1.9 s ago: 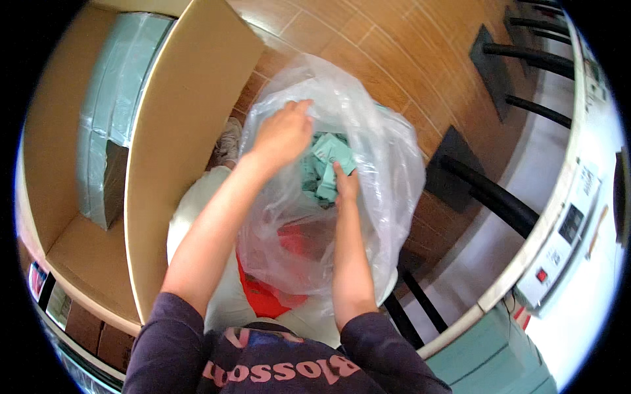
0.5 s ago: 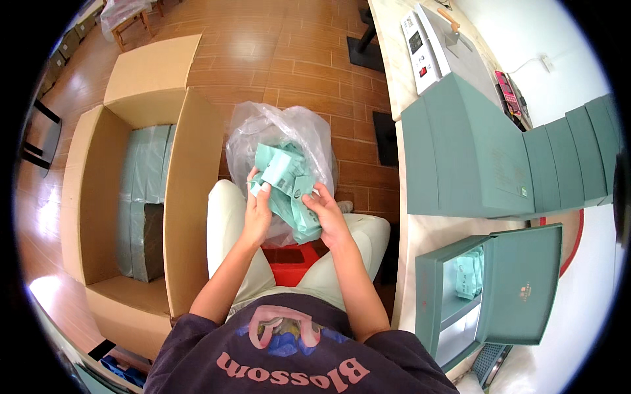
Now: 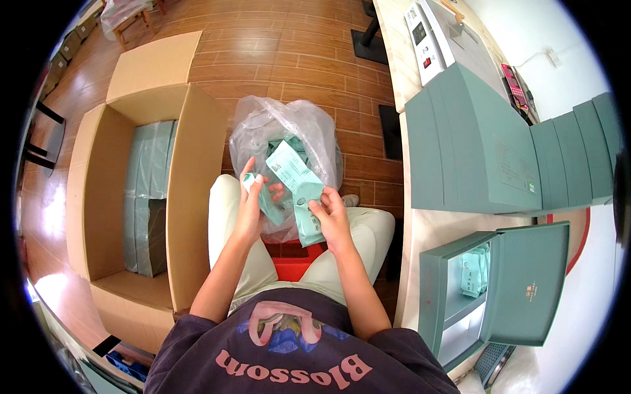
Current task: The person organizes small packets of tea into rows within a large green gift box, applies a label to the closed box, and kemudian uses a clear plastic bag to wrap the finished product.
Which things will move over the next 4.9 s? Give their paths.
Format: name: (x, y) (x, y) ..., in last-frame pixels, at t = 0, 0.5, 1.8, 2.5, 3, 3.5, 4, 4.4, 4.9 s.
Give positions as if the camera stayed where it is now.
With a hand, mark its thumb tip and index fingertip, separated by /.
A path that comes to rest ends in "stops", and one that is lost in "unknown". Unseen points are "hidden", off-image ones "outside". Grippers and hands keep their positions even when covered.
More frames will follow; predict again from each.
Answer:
bunch of green tea packets: (294, 191) (306, 215) (301, 221) (287, 216) (264, 227) (240, 211) (244, 197) (251, 203) (265, 222)
left hand: (262, 177)/(258, 161) (256, 171)/(273, 164) (301, 218)/(302, 205) (277, 208)/(268, 189) (268, 217)/(277, 217) (237, 195)/(254, 202) (237, 183)/(250, 190) (259, 191)/(245, 186) (281, 236)/(258, 189)
right hand: (309, 202)/(312, 189) (315, 195)/(308, 185) (324, 190)/(318, 185) (315, 204)/(306, 208) (286, 221)/(287, 220) (276, 183)/(276, 183) (291, 221)/(300, 219) (296, 193)/(293, 193) (279, 208)/(275, 199)

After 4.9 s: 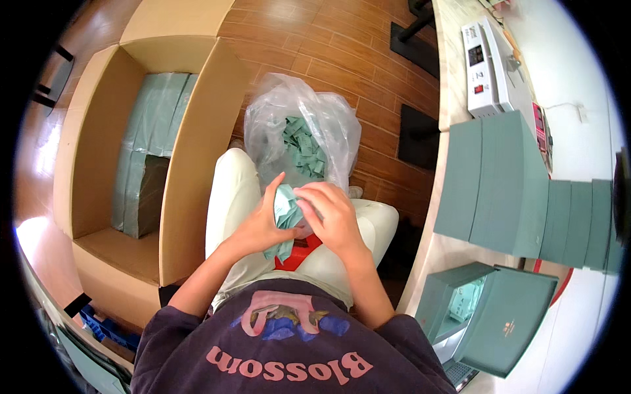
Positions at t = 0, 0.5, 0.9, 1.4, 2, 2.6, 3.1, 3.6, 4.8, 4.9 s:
bunch of green tea packets: (285, 215) (293, 236) (292, 232) (299, 202) (273, 209) (403, 252) (464, 310) (456, 294) hidden hidden
left hand: (298, 232)/(281, 174) (305, 254)/(291, 195) (311, 247)/(290, 184) (289, 207)/(289, 188) (256, 188)/(290, 196) (377, 271)/(386, 248) (419, 282)/(427, 270) (400, 282)/(406, 277) (218, 190)/(216, 178) (215, 192)/(214, 181)
right hand: (305, 204)/(303, 194) (305, 222)/(310, 213) (328, 210)/(323, 206) (301, 223)/(311, 209) (298, 259)/(319, 224) (399, 297)/(439, 286) (455, 322)/(467, 321) (442, 305)/(475, 304) (336, 164)/(341, 159) (326, 162)/(329, 153)

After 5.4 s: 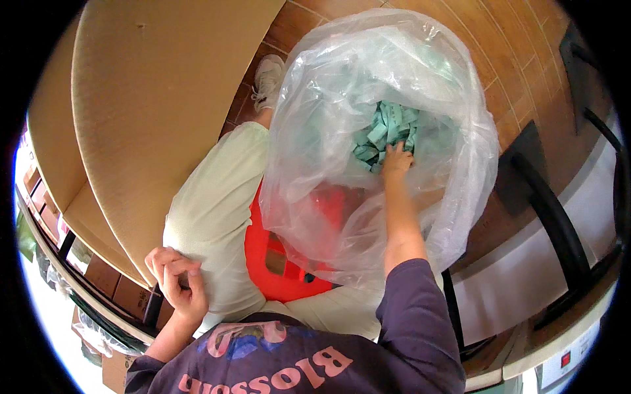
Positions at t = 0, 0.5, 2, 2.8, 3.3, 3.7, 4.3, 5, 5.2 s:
bunch of green tea packets: hidden (397, 147) outside outside (314, 381) (321, 390) (317, 389) (395, 348) (383, 344)
left hand: (194, 265)/(193, 265) (196, 260)/(195, 260) outside outside outside outside/(334, 393) outside/(326, 388) (400, 390)/(413, 324) (379, 389)/(394, 316)
right hand: (387, 168)/(393, 148) (385, 165)/(387, 159) outside outside (321, 386)/(334, 375) (331, 382)/(338, 374) (328, 377)/(331, 366) (402, 355)/(405, 341) (390, 349)/(389, 331)

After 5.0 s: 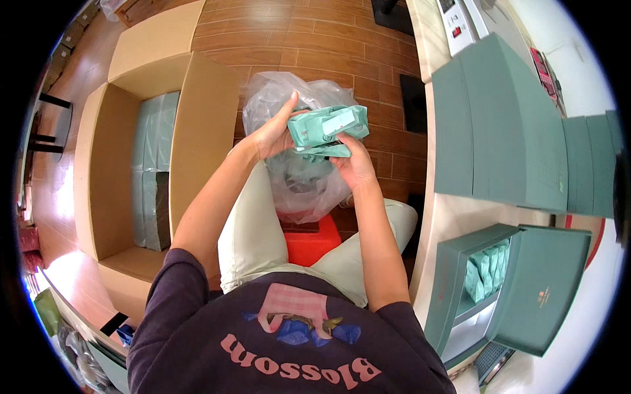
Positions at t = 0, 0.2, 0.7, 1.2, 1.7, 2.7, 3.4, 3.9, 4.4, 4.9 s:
bunch of green tea packets: (327, 130) (320, 134) (298, 212) (291, 218) (290, 220) (290, 253) (287, 276) (319, 248) (346, 216) (325, 246)
left hand: (298, 94)/(319, 115) (300, 108)/(311, 123) (301, 208)/(310, 201) (283, 199)/(303, 211) (309, 209)/(309, 206) (281, 221)/(315, 249) (295, 262)/(307, 241) (260, 205)/(303, 216) (308, 194)/(342, 181) (311, 220)/(340, 228)
right hand: (340, 133)/(334, 129) (329, 135)/(323, 135) (307, 212)/(308, 206) (320, 227)/(316, 224) (309, 260)/(315, 258) (312, 239)/(309, 213) (294, 284)/(299, 241) (317, 266)/(341, 242) (337, 253)/(383, 242) (348, 257)/(378, 215)

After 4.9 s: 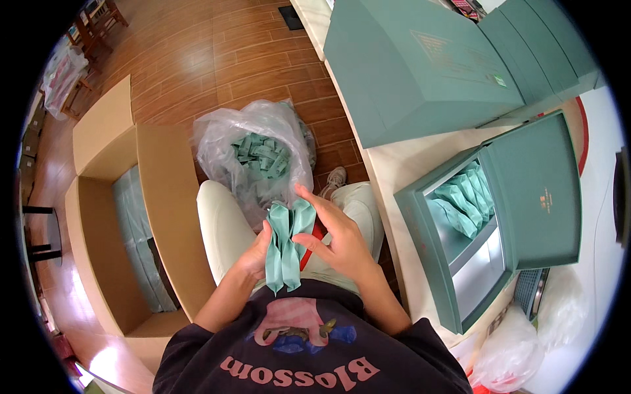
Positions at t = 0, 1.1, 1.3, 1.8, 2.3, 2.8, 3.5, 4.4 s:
bunch of green tea packets: (287, 241) (283, 205) (353, 201) (447, 214) (445, 221) stops
left hand: (259, 221)/(299, 220) (258, 200)/(284, 177) (314, 218)/(331, 180) (351, 237)/(363, 226) (300, 211)/(311, 208) (209, 227)/(197, 212) (192, 238)/(192, 235) (249, 186)/(228, 175)
right hand: (296, 239)/(305, 190) (278, 241)/(315, 197) (332, 226)/(358, 202) (445, 230)/(464, 222) (480, 227)/(487, 238) (268, 165)/(274, 165) (286, 180)/(277, 167) (259, 209)/(260, 198)

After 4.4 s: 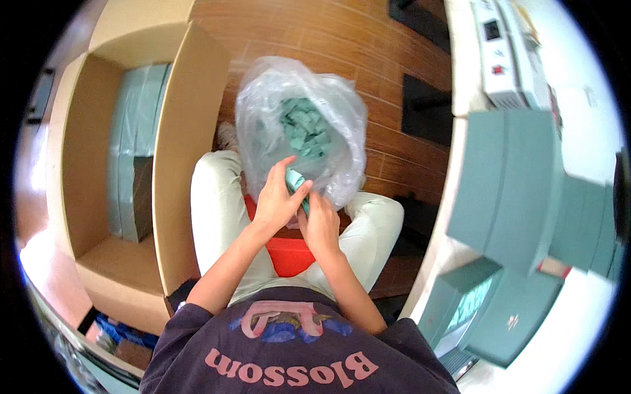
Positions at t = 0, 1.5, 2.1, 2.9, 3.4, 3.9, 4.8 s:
small bunch of green tea packets: (298, 187) (368, 259) (485, 347) (468, 321) (464, 326) (466, 335) (466, 335)
left hand: (308, 183)/(286, 154) (371, 219)/(379, 228) (467, 319)/(494, 304) (469, 273)/(487, 285) (440, 314)/(453, 307) (453, 318)/(473, 306) (473, 297)/(486, 286)
right hand: (300, 208)/(308, 197) (372, 290)/(390, 269) (464, 351)/(469, 343) (448, 323)/(459, 319) (429, 335)/(445, 326) (465, 332)/(469, 330) (472, 313)/(476, 310)

